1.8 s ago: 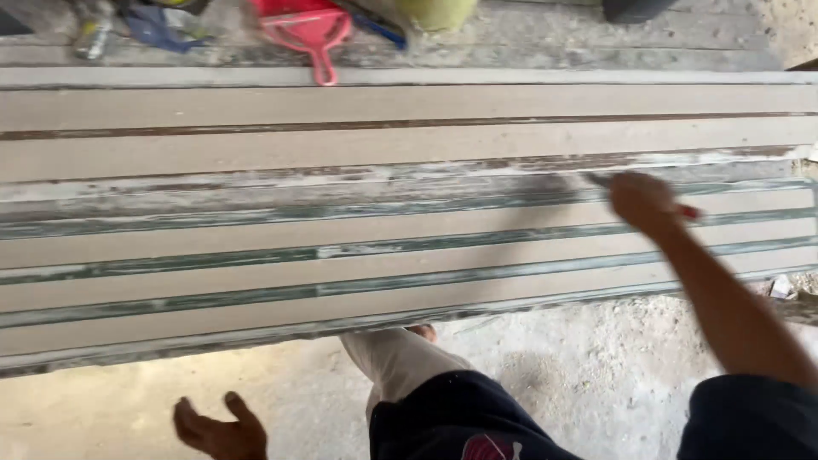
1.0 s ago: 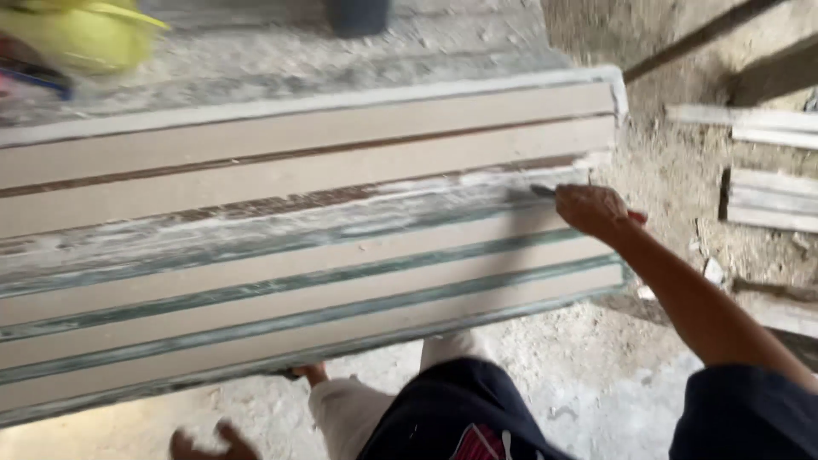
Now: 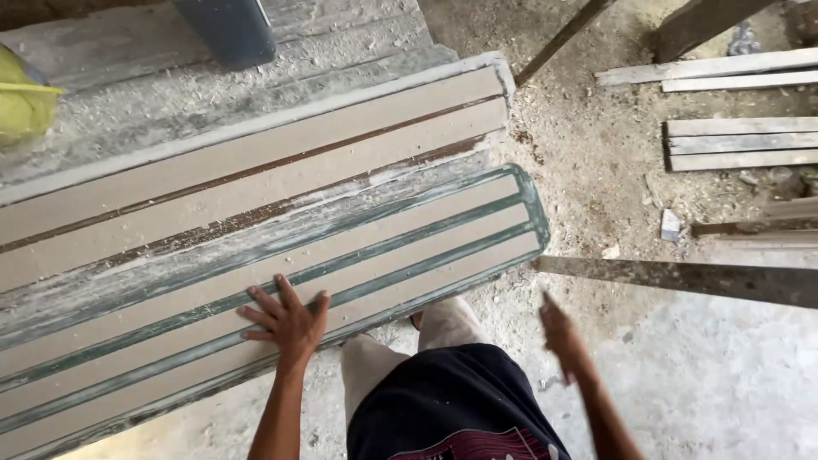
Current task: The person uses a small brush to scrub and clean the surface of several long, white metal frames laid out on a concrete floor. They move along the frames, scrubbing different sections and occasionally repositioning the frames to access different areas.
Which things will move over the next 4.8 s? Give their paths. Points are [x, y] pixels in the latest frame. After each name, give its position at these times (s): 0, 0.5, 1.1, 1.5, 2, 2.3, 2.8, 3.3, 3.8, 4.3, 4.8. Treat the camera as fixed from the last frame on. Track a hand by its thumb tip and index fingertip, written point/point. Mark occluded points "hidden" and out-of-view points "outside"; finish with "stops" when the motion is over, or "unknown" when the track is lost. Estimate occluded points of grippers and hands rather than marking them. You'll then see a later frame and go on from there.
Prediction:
small red-handled scrubbing tool: [556, 332] [514, 292] [495, 272] [447, 297] [376, 329] [431, 317] [378, 344] [328, 364] [277, 390] [201, 412] outside
left hand: [324, 294]/[275, 278] [322, 302]/[279, 299] [341, 333]/[300, 339] [338, 346]/[298, 343] [335, 368]/[301, 349] [324, 380]/[297, 359] [306, 391]/[277, 389] [317, 370]/[285, 373] [311, 373]/[289, 363] [241, 390]/[237, 376] [120, 453]/[127, 442]
right hand: [544, 312]/[545, 293] [511, 296]/[501, 277] [512, 279]/[480, 271] [458, 305]/[436, 295] [392, 338]/[374, 325] [431, 329]/[408, 317] [375, 354]/[353, 343] [319, 373]/[294, 363] [254, 402]/[227, 393] [197, 421]/[169, 410] outside/[79, 459]

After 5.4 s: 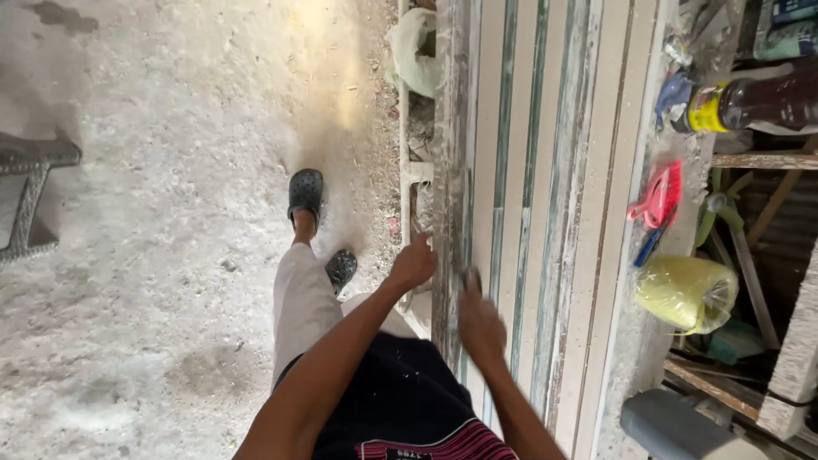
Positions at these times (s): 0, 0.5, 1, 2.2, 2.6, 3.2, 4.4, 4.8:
small red-handled scrubbing tool: [473, 291] [463, 334] [463, 231] [476, 186] [479, 29] [476, 34] outside outside
left hand: [435, 252]/[427, 238] [426, 202]/[418, 184] [416, 189]/[409, 177] [448, 153]/[437, 129] [441, 164]/[437, 131] [440, 171]/[438, 144] outside outside
right hand: [465, 283]/[479, 256] [456, 320]/[456, 312] [461, 211]/[456, 219] [463, 172]/[475, 151] [464, 40]/[478, 27] [466, 32]/[476, 30] outside outside

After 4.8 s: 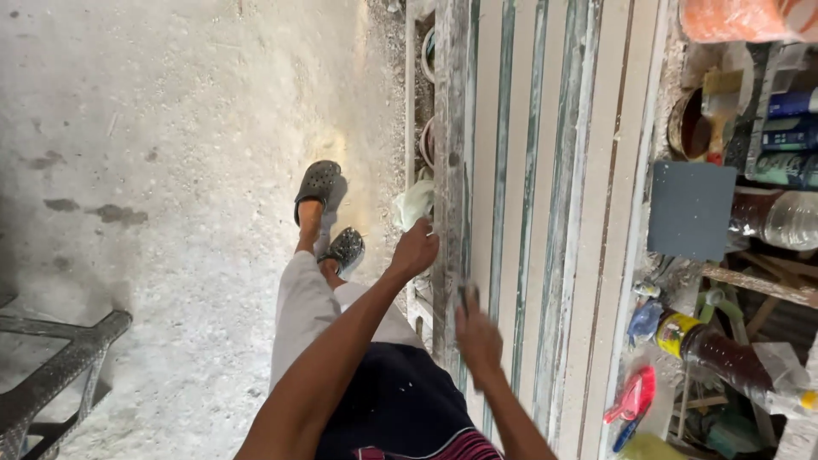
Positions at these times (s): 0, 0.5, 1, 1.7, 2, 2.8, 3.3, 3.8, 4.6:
small red-handled scrubbing tool: [468, 307] [467, 282] [467, 246] [477, 89] [465, 175] [470, 35] [475, 133] [459, 372] outside
left hand: [435, 236]/[428, 219] [435, 216]/[429, 202] [451, 236]/[436, 200] [442, 234]/[439, 212] [444, 229]/[441, 201] [413, 187]/[410, 162] [373, 178]/[369, 158] [408, 188]/[391, 197] outside/[514, 442]
right hand: [459, 291]/[474, 265] [458, 264]/[475, 242] [456, 232]/[472, 210] [461, 89]/[472, 82] [454, 159]/[473, 143] [458, 29]/[475, 21] [477, 143]/[472, 123] [447, 384]/[466, 368] outside

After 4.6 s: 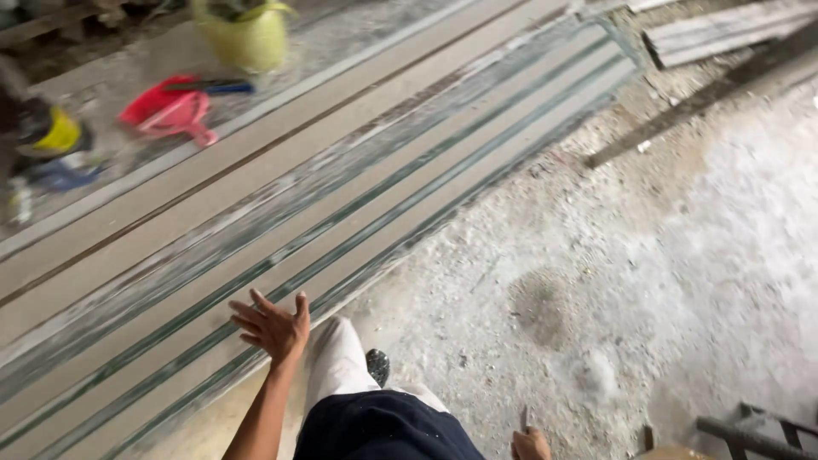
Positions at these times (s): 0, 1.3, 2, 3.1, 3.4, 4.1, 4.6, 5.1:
small red-handled scrubbing tool: [527, 425] [597, 62] [584, 70] [562, 98] [480, 155] [432, 187] [394, 217] [378, 227]
left hand: [302, 294]/[248, 290] [465, 133]/[436, 161] [484, 152]/[479, 195] [494, 167]/[477, 197] stops
right hand: [516, 431]/[518, 435] [603, 74]/[591, 60] [598, 66]/[577, 70] [566, 104]/[546, 105] [493, 153]/[479, 153] [443, 184]/[426, 190] [407, 214]/[390, 217] [391, 227]/[371, 230]

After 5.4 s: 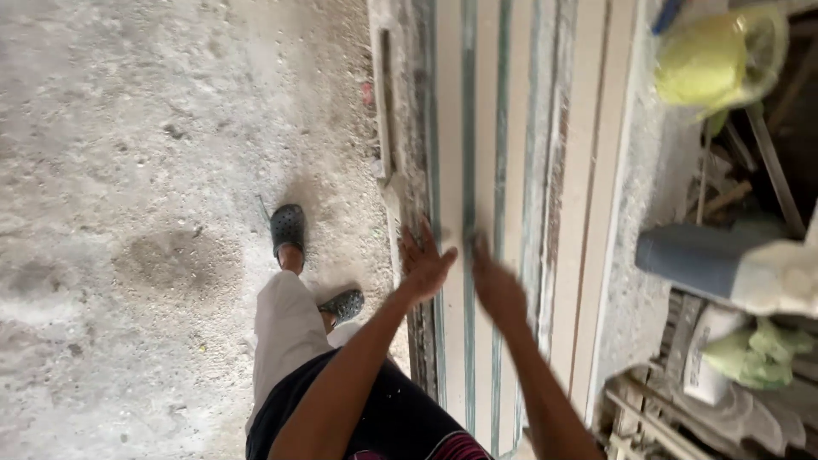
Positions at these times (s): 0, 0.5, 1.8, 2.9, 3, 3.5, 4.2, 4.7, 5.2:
small red-handled scrubbing tool: [482, 250] [516, 402] [513, 368] [506, 256] [509, 179] [508, 138] outside outside outside
left hand: [457, 249]/[418, 220] [468, 272]/[425, 227] [468, 265]/[423, 216] [468, 264]/[422, 215] [470, 263]/[422, 215] [433, 137]/[413, 99] outside outside outside
right hand: [472, 263]/[483, 234] [512, 422]/[516, 404] [505, 365]/[511, 341] [501, 247]/[508, 228] [502, 190]/[511, 166] [503, 128]/[512, 104] outside outside outside

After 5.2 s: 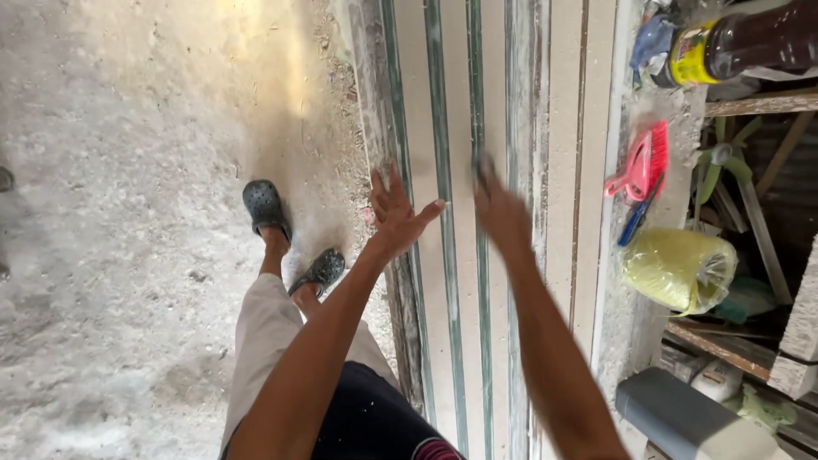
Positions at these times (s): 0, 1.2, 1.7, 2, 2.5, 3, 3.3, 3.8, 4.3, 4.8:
small red-handled scrubbing tool: [486, 178] [465, 383] [463, 362] [461, 268] [447, 155] [445, 185] [453, 194] [447, 93] [438, 26] [479, 87]
left hand: [446, 204]/[389, 161] [433, 192]/[391, 160] [427, 191]/[392, 162] [426, 190]/[393, 162] [422, 187]/[390, 161] [424, 185]/[392, 158] [424, 190]/[391, 163] [422, 185]/[389, 161] [424, 189]/[389, 164] [434, 187]/[390, 165]
right hand: [481, 198]/[490, 182] [459, 392]/[467, 370] [454, 361]/[463, 332] [454, 297]/[461, 279] [444, 195]/[452, 177] [437, 216]/[445, 200] [445, 209]/[454, 188] [435, 107]/[454, 73] [430, 46]/[444, 34] [470, 97]/[481, 78]

